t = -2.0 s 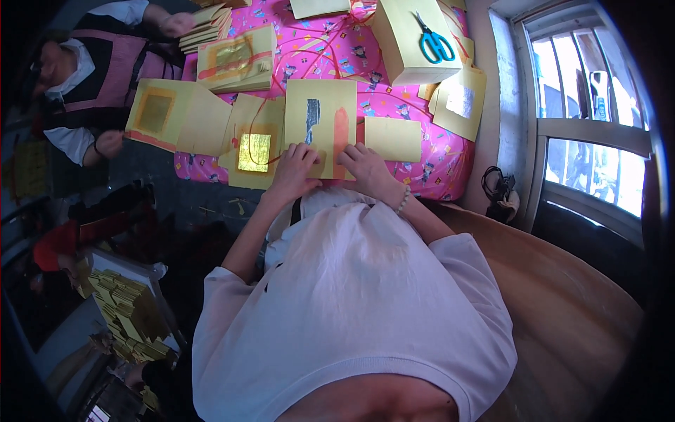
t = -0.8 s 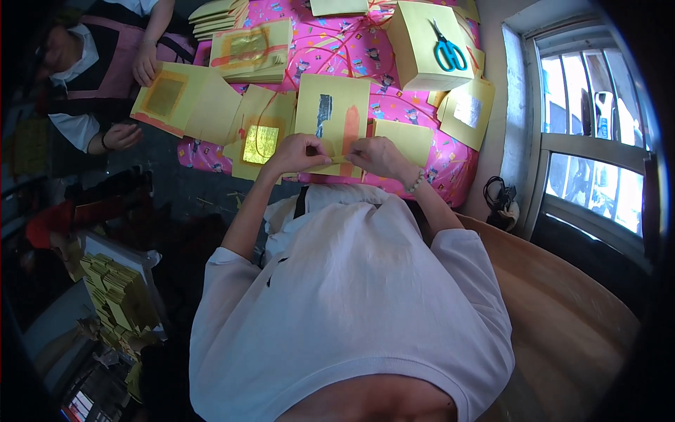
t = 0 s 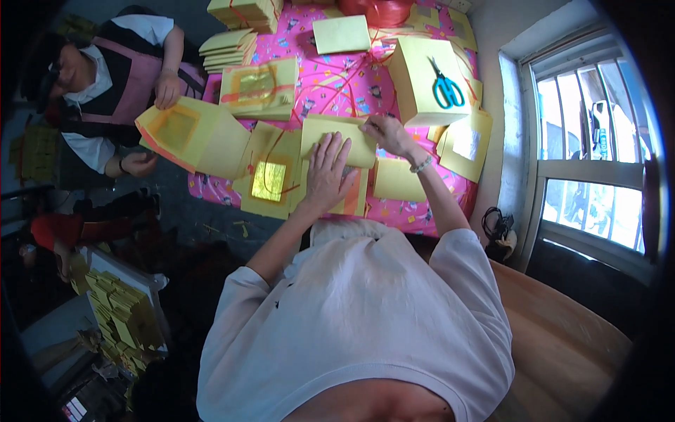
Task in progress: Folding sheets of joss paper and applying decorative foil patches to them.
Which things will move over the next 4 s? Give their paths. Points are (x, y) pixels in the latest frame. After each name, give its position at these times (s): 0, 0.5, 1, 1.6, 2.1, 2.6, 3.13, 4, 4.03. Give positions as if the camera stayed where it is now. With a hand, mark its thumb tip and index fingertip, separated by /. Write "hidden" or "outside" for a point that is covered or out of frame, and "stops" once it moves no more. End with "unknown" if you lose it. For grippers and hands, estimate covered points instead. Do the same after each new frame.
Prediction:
yellow joss paper sheet with silver foil: (339, 141) (338, 140) (337, 141) (339, 141) (338, 143) (338, 143) (338, 140) (406, 169) (411, 174)
left hand: (354, 171)/(350, 142) (355, 162)/(342, 129) unknown
right hand: (362, 128)/(368, 130) (352, 121)/(353, 113) (348, 125)/(347, 120) (349, 126)/(348, 115) (358, 169)/(363, 165) (357, 169)/(364, 167) (354, 169)/(360, 157) (431, 181)/(427, 177) (433, 184)/(429, 180)

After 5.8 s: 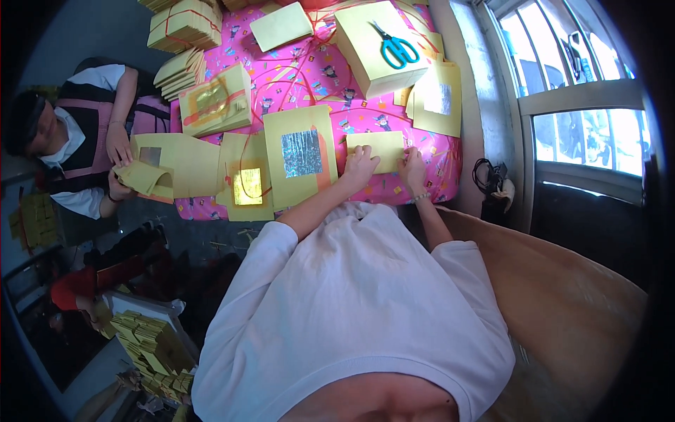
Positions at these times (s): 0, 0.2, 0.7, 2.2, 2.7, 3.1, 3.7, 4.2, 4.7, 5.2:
yellow joss paper sheet with silver foil: (302, 154) (302, 154) (296, 159) (287, 160) (283, 133) (283, 128) (286, 127) (284, 128) (279, 124) (285, 124)
left hand: (368, 169)/(371, 160) (367, 169)/(371, 160) (310, 200)/(305, 188) (309, 197)/(307, 188) (317, 155)/(297, 126) (319, 148)/(299, 120) unknown
right hand: (401, 159)/(407, 151) (401, 156)/(409, 151) (352, 177)/(354, 165) (331, 183)/(335, 177) (320, 111)/(329, 109) (317, 111)/(314, 101) (310, 114)/(301, 109) (312, 117)/(301, 110) (320, 130)/(317, 122) (329, 156)/(330, 153)

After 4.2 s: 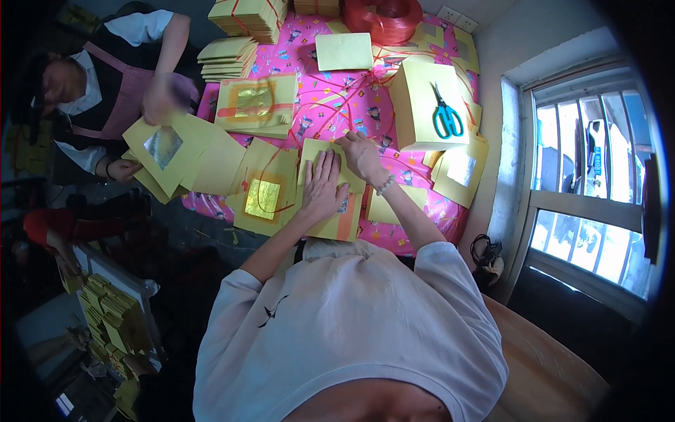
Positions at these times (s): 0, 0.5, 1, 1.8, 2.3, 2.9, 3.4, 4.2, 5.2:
yellow joss paper sheet with silver foil: (333, 166) (335, 166) (333, 167) (331, 164) (333, 158) (398, 196) (390, 198) (390, 200) (402, 207)
right hand: (347, 152)/(339, 142) (354, 169)/(354, 162) (352, 195)/(356, 193) (346, 198)/(352, 182) (350, 188)/(355, 175) (416, 209)/(422, 200) (408, 209)/(417, 201) (406, 210)/(418, 204) (345, 240)/(345, 222)

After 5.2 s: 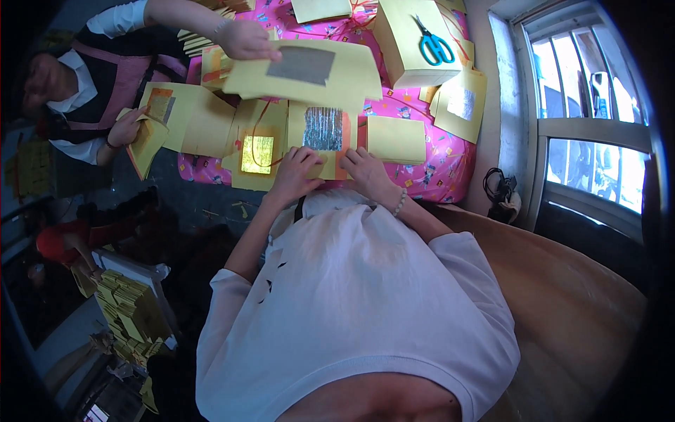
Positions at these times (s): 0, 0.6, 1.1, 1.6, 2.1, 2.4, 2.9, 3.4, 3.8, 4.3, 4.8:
bunch of silver-foil joss paper sheets: (302, 70) (312, 106) (320, 115) (320, 139) (316, 132) (318, 130) (318, 126) (315, 131) (324, 118) (338, 110) (329, 104)
left hand: (320, 181)/(319, 162) (268, 128)/(251, 123) (275, 134)/(276, 117) (289, 140)/(285, 129) (286, 139)/(277, 124) (286, 138)/(276, 123) (285, 134)/(275, 117) (280, 135)/(274, 122) (280, 119)/(267, 106) (325, 123)/(305, 102) (330, 117)/(328, 121)
right hand: (346, 186)/(344, 165) (365, 106)/(377, 100) (367, 114)/(370, 107) (362, 145)/(366, 128) (359, 139)/(362, 132) (357, 141)/(360, 129) (356, 140)/(356, 131) (355, 142)/(355, 135) (360, 132)/(358, 125) (367, 145)/(372, 127) (355, 167)/(361, 132)

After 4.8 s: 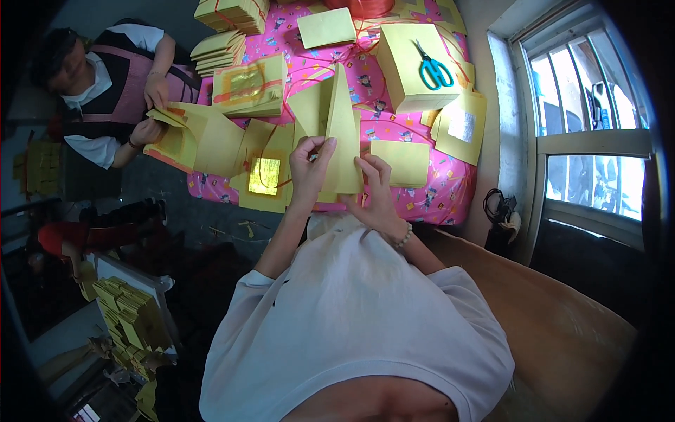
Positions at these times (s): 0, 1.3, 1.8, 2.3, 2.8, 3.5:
bunch of silver-foil joss paper sheets: (331, 129) (344, 139) stops
left hand: (333, 141)/(331, 145) (342, 146)/(345, 148) (343, 146)/(345, 149) (342, 147)/(346, 150) (343, 146)/(347, 148) (351, 147)/(353, 148)
right hand: (356, 189)/(361, 156) (365, 160)/(368, 132) (365, 159)/(367, 132) unknown

